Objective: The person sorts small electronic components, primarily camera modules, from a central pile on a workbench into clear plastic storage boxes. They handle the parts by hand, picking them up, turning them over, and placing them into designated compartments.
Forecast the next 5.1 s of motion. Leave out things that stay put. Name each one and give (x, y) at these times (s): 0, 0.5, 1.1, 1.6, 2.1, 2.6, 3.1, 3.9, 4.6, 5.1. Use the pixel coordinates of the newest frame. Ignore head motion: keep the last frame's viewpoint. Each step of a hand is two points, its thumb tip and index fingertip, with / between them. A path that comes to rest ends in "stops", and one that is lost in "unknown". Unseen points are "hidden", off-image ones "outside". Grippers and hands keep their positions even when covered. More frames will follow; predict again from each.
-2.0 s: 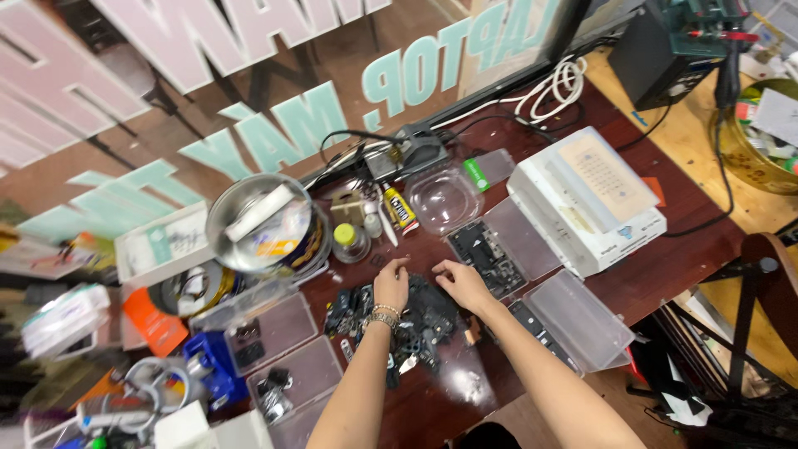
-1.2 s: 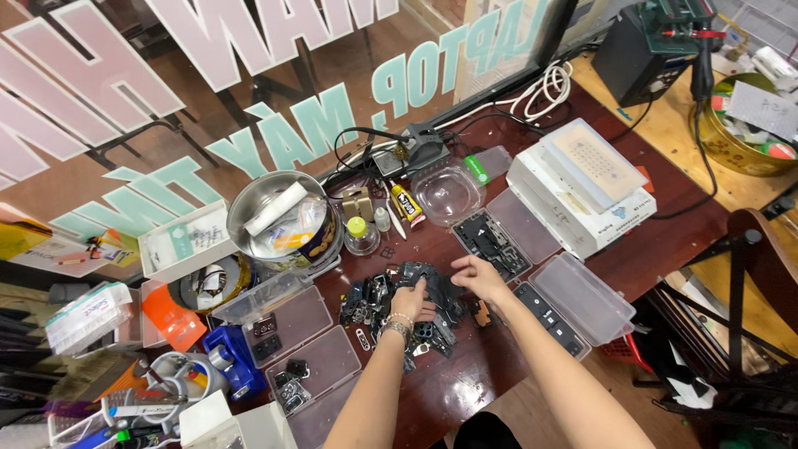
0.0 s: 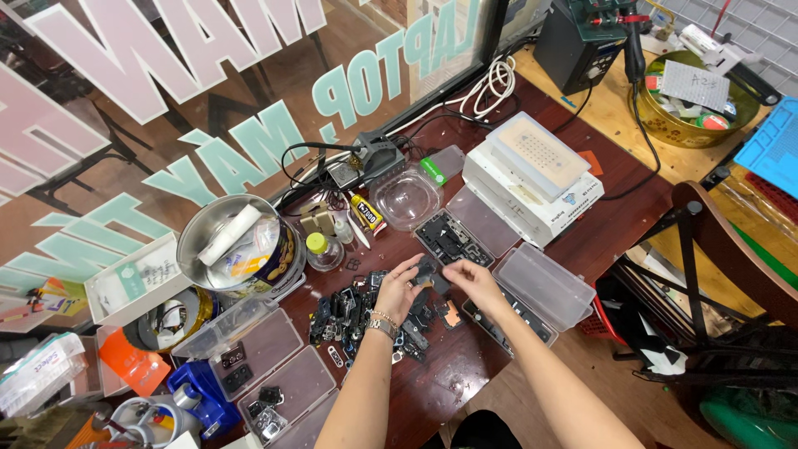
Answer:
flat black phone antenna cover: (430, 274) (453, 240) (440, 230) (446, 244) (446, 244) (446, 244) (446, 244) hidden hidden hidden
flat black phone antenna cover: hidden hidden hidden (399, 295) (404, 297) (410, 296) (444, 277) (448, 247) stops
left hand: (415, 269)/(421, 255) (424, 266)/(420, 248) (433, 263)/(435, 236) (377, 275)/(379, 268) (384, 298)/(386, 294) (408, 289)/(402, 288) (427, 275)/(424, 265) (438, 281)/(441, 263) (376, 292)/(379, 285) (371, 281)/(372, 275)
right hand: (447, 273)/(444, 272) (460, 243)/(462, 238) (451, 244)/(442, 224) (407, 285)/(407, 274) (415, 299)/(417, 285) (416, 308)/(419, 297) (451, 276)/(447, 268) (460, 271)/(459, 256) (414, 302)/(419, 280) (390, 306)/(389, 294)

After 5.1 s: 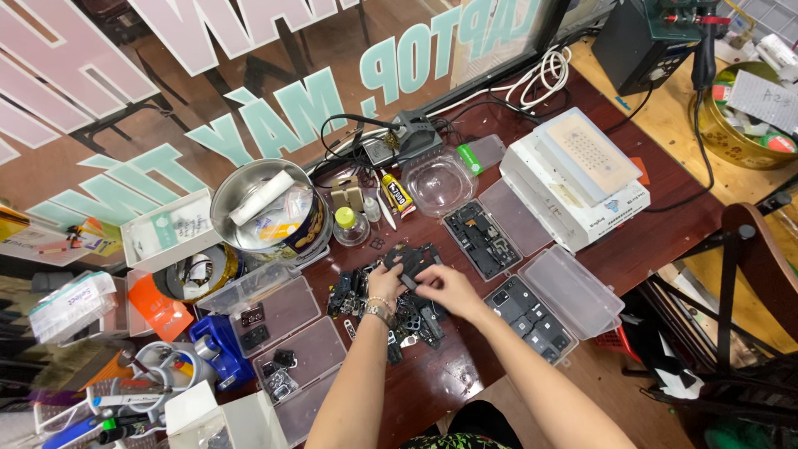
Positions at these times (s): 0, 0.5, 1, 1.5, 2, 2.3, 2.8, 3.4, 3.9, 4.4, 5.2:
black phone cover with graphite sheet: (415, 268) (447, 267) (495, 231) (489, 230) (489, 229) (483, 230) (484, 239) (484, 239) (484, 239) hidden hidden
large black phone board cover: hidden hidden hidden hidden hidden (403, 264) (426, 266) (408, 259) (456, 252) (496, 234) (483, 234)
left hand: (400, 263)/(402, 257) (426, 267)/(424, 261) (461, 256)/(460, 239) (485, 250)/(488, 231) (475, 255)/(483, 233) (445, 262)/(446, 239) (395, 267)/(400, 258) (405, 259)/(410, 255) (429, 264)/(427, 256) (456, 255)/(452, 247) (473, 252)/(472, 232)
right hand: (420, 291)/(420, 279) (462, 277)/(461, 266) (504, 250)/(511, 226) (503, 259)/(502, 234) (498, 256)/(501, 228) (489, 249)/(496, 224) (430, 284)/(446, 262) (410, 289)/(413, 275) (473, 264)/(473, 251) (497, 261)/(500, 249) (494, 260)/(498, 230)

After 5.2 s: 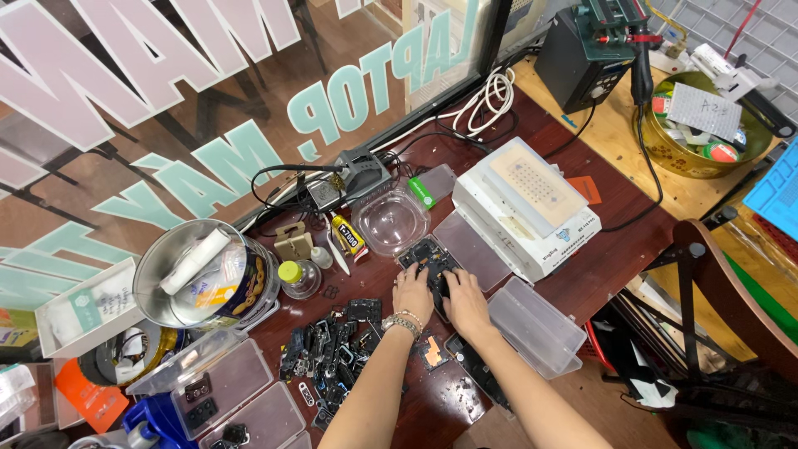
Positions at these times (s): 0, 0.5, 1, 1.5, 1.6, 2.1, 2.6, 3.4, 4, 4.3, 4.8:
dark gray flat phone part: hidden hidden (388, 340) (380, 343) (377, 344) (384, 333) (420, 306) (431, 277) (437, 269) (443, 276) (443, 276)
left hand: (426, 293)/(424, 270) (430, 303)/(431, 276) (352, 304)/(353, 294) (345, 330)/(350, 327) (347, 330)/(353, 331) (362, 331)/(368, 336) (411, 306)/(416, 304) (394, 302)/(397, 299) (406, 297)/(410, 277) (400, 301)/(400, 290) (365, 325)/(370, 320)
right hand: (446, 302)/(446, 271) (445, 308)/(445, 275) (408, 309)/(409, 294) (389, 331)/(393, 324) (389, 334)/(394, 324) (393, 334)/(399, 325) (430, 312)/(426, 300) (424, 303)/(423, 290) (424, 296)/(430, 285) (420, 299)/(422, 290) (401, 311)/(403, 307)

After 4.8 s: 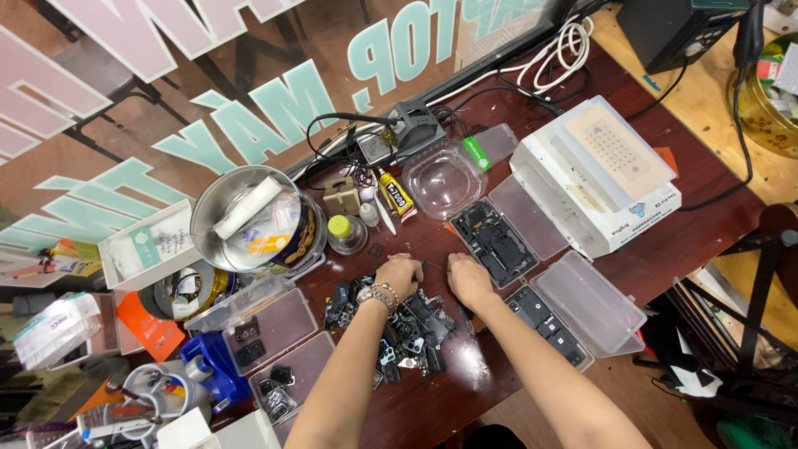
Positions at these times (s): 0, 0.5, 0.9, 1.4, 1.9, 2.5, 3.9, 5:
thin antenna wire: hidden hidden hidden hidden (434, 291) (421, 299) (461, 264) hidden
left hand: (413, 282)/(418, 278) (421, 301)/(406, 291) (410, 303)/(406, 290) (411, 301)/(409, 292) (407, 301)/(415, 290) (406, 290)/(412, 286) (453, 251)/(455, 253) (418, 262)/(422, 253)
right hand: (451, 272)/(453, 268) (444, 291)/(450, 287) (435, 300)/(438, 291) (424, 310)/(428, 305) (442, 294)/(448, 292) (424, 311)/(426, 303) (465, 269)/(466, 272) (461, 270)/(462, 271)

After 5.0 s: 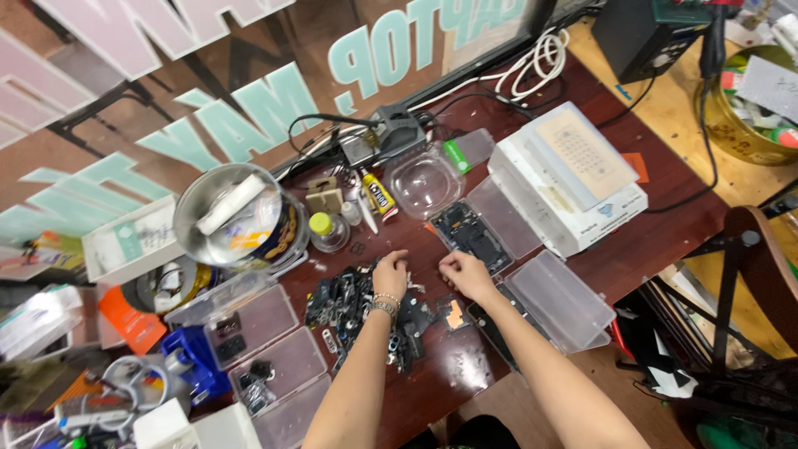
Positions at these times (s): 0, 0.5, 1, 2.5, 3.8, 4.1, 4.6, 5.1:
small silver flex connector: hidden (410, 280) (421, 279) (462, 242) hidden hidden hidden hidden
black phone part with copper patch and white label: (454, 314) (454, 314) (454, 314) (454, 314) (443, 268) (464, 270) (488, 253) (477, 255)
left hand: (401, 260)/(405, 252) (375, 287)/(381, 282) (420, 272)/(422, 272) (430, 252)/(430, 233) (433, 271)/(440, 272) (449, 271)/(455, 272) (465, 267)/(468, 250) (475, 276)/(478, 255)
right hand: (442, 269)/(443, 269) (414, 299)/(420, 285) (429, 288)/(428, 285) (464, 247)/(467, 243) (448, 288)/(451, 277) (475, 263)/(471, 252) (506, 246)/(500, 238) (494, 257)/(490, 245)

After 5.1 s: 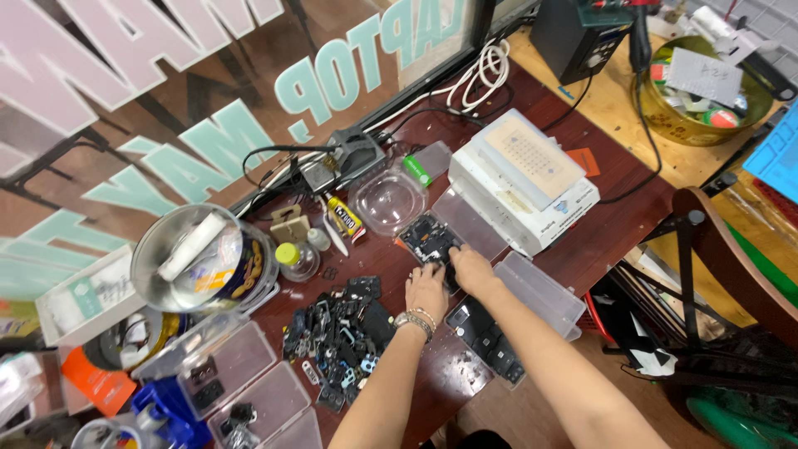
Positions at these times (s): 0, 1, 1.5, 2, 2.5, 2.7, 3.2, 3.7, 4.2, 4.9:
small rectangular black camera cover: (363, 288) (363, 288) (363, 288) (363, 288) (354, 290) (352, 290) (306, 336) (232, 368) (199, 367) (190, 372)
left hand: (443, 290)/(444, 269) (326, 338)/(310, 340) (334, 342)/(321, 341) (336, 324)/(337, 319) (328, 334)/(329, 318) (320, 336)/(322, 321) (293, 353)/(292, 340) (221, 401)/(216, 390) (206, 406)/(192, 384) (252, 356)/(244, 345)
right hand: (460, 268)/(454, 258) (343, 326)/(340, 321) (337, 327)/(334, 310) (358, 308)/(359, 306) (361, 298)/(351, 288) (362, 295)/(357, 280) (305, 335)/(296, 329) (238, 364)/(235, 354) (219, 355)/(218, 338) (274, 320)/(269, 317)

